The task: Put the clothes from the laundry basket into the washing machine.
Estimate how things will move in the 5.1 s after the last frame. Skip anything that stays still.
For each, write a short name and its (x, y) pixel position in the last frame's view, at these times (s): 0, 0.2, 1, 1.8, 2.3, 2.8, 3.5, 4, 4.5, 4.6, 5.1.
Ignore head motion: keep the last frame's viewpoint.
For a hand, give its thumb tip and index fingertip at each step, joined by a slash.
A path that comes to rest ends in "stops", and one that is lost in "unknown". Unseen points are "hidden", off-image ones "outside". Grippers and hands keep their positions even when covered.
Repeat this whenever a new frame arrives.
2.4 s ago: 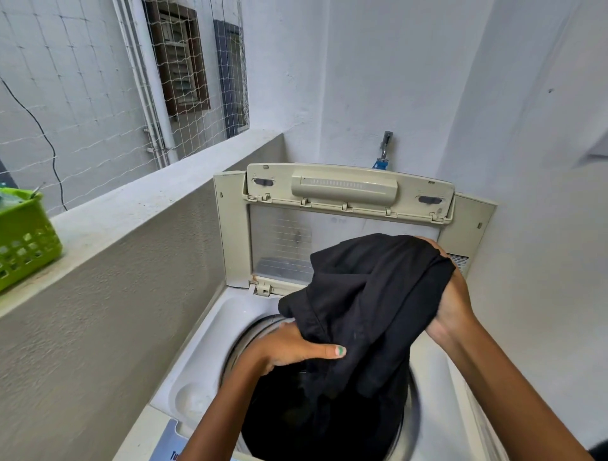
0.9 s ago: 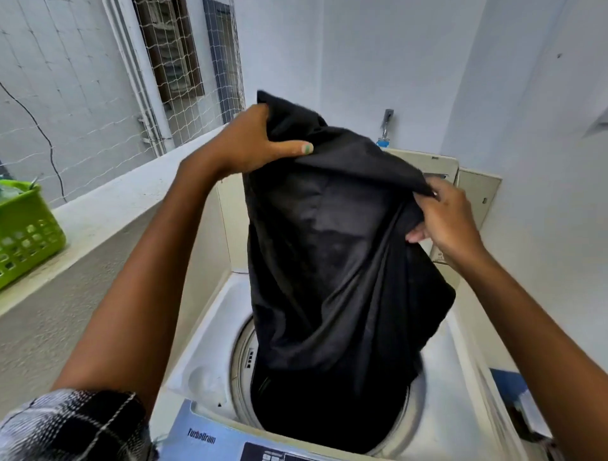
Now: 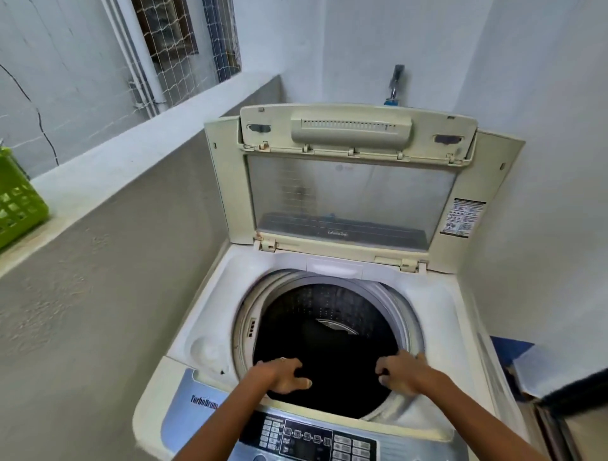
plain white garment: hidden hidden (438, 367) (438, 367) (431, 361) (483, 361) (514, 368) (553, 362) outside (597, 329) (412, 281)
left hand: (312, 382)/(299, 361) (326, 364)/(318, 351) (602, 429)/(606, 424) (466, 417)/(454, 410) (434, 382)/(419, 374) (475, 366)/(484, 356) (462, 362)/(474, 363) unknown
right hand: (382, 375)/(379, 373) (372, 363)/(366, 360) (588, 410)/(578, 392) (503, 410)/(494, 403) (483, 404)/(473, 397) (475, 334)/(464, 339) (529, 366)/(511, 367) unknown

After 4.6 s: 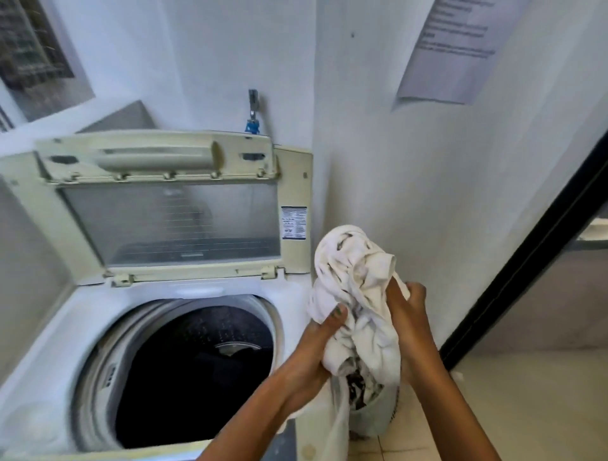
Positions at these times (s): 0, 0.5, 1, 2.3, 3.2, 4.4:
plain white garment: (356, 299) (221, 281) (217, 280) (216, 241) (218, 359) (212, 392)
left hand: (356, 317)/(366, 302) (182, 293)/(197, 281) (111, 308)/(144, 307) (86, 296)/(96, 288) (108, 319)/(121, 313) (403, 380)/(412, 368)
right hand: (387, 271)/(391, 279) (184, 301)/(214, 256) (237, 227)/(229, 226) (198, 152)/(211, 109) (201, 325)/(195, 283) (406, 374)/(395, 366)

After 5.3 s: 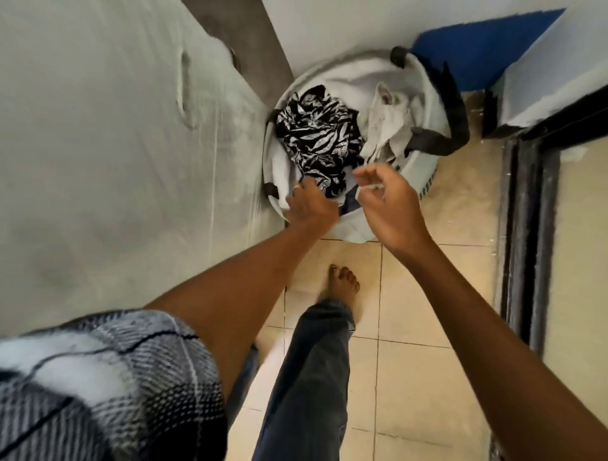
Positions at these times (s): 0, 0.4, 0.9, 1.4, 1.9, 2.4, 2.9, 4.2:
black and white leaf-print pants: (321, 138) (325, 136) (334, 144) (314, 137) hidden hidden hidden hidden
left hand: (330, 199)/(312, 181) (333, 167)/(311, 110) (331, 159)/(315, 139) (351, 169)/(313, 134) unknown
right hand: (365, 189)/(351, 171) (358, 174)/(350, 164) (379, 138)/(372, 126) (383, 91)/(355, 126) unknown

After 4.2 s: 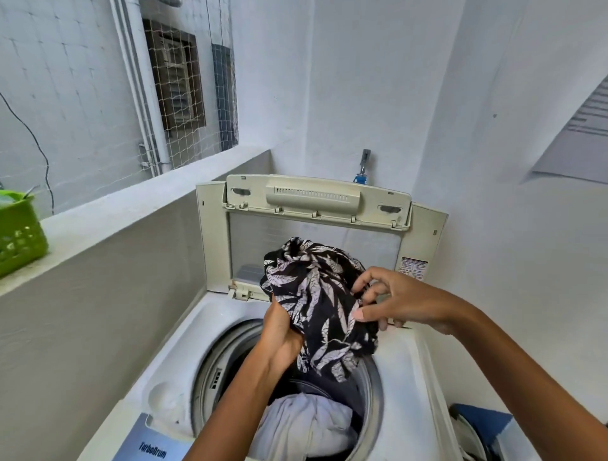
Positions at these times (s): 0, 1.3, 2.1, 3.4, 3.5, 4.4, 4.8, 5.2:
black and white leaf-print pants: (318, 304) (305, 328) (328, 287) (296, 252) (296, 247) (302, 428) stops
left hand: (307, 271)/(318, 280) (268, 300)/(284, 308) (343, 306)/(316, 256) (225, 162)/(215, 129) (221, 162)/(209, 124) (258, 428)/(250, 439) (329, 407)/(332, 406) outside
right hand: (350, 315)/(351, 293) (328, 293)/(328, 278) (348, 157)/(343, 152) (379, 184)/(388, 149) (380, 180)/(392, 147) (357, 408)/(349, 410) (379, 395)/(365, 388) outside

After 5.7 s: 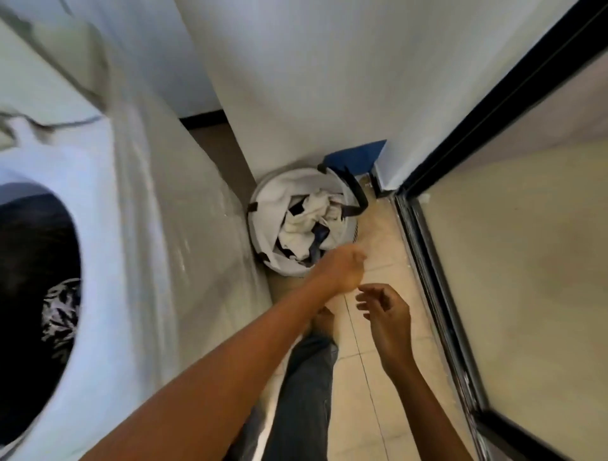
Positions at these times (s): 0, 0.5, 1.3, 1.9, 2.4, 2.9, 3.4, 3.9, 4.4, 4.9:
cream shirt with small cross pattern: (312, 221) (312, 221) (314, 221) (317, 225) (300, 231) outside hidden hidden hidden hidden
left hand: (358, 258)/(361, 261) (314, 254)/(309, 251) (303, 238)/(308, 247) (301, 218)/(311, 220) (262, 205)/(300, 223) unknown
right hand: (369, 297)/(358, 289) (323, 224)/(319, 214) (325, 226)/(320, 220) (325, 234)/(314, 216) (361, 189)/(337, 190) unknown

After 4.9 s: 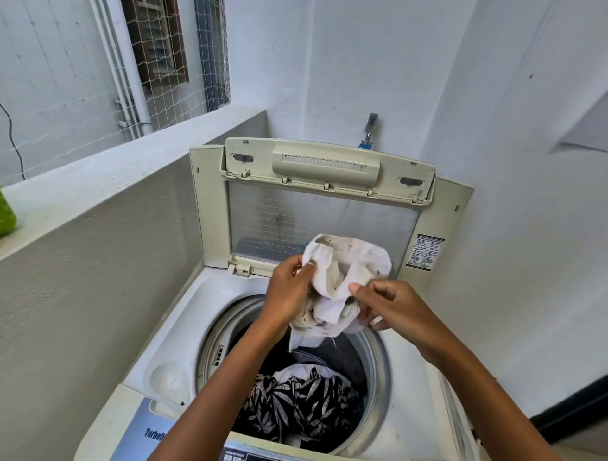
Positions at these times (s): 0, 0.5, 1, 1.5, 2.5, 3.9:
cream shirt with small cross pattern: (337, 285) (307, 325) (356, 312) (310, 294) (314, 388) hidden
left hand: (315, 262)/(324, 264) (342, 232)/(345, 250) (334, 306)/(321, 303) (261, 255)/(271, 249) (384, 420)/(394, 413) outside/(478, 456)
right hand: (349, 287)/(357, 308) (333, 275)/(344, 242) (378, 209)/(380, 235) (374, 267)/(372, 263) (402, 412)/(391, 404) outside/(502, 453)

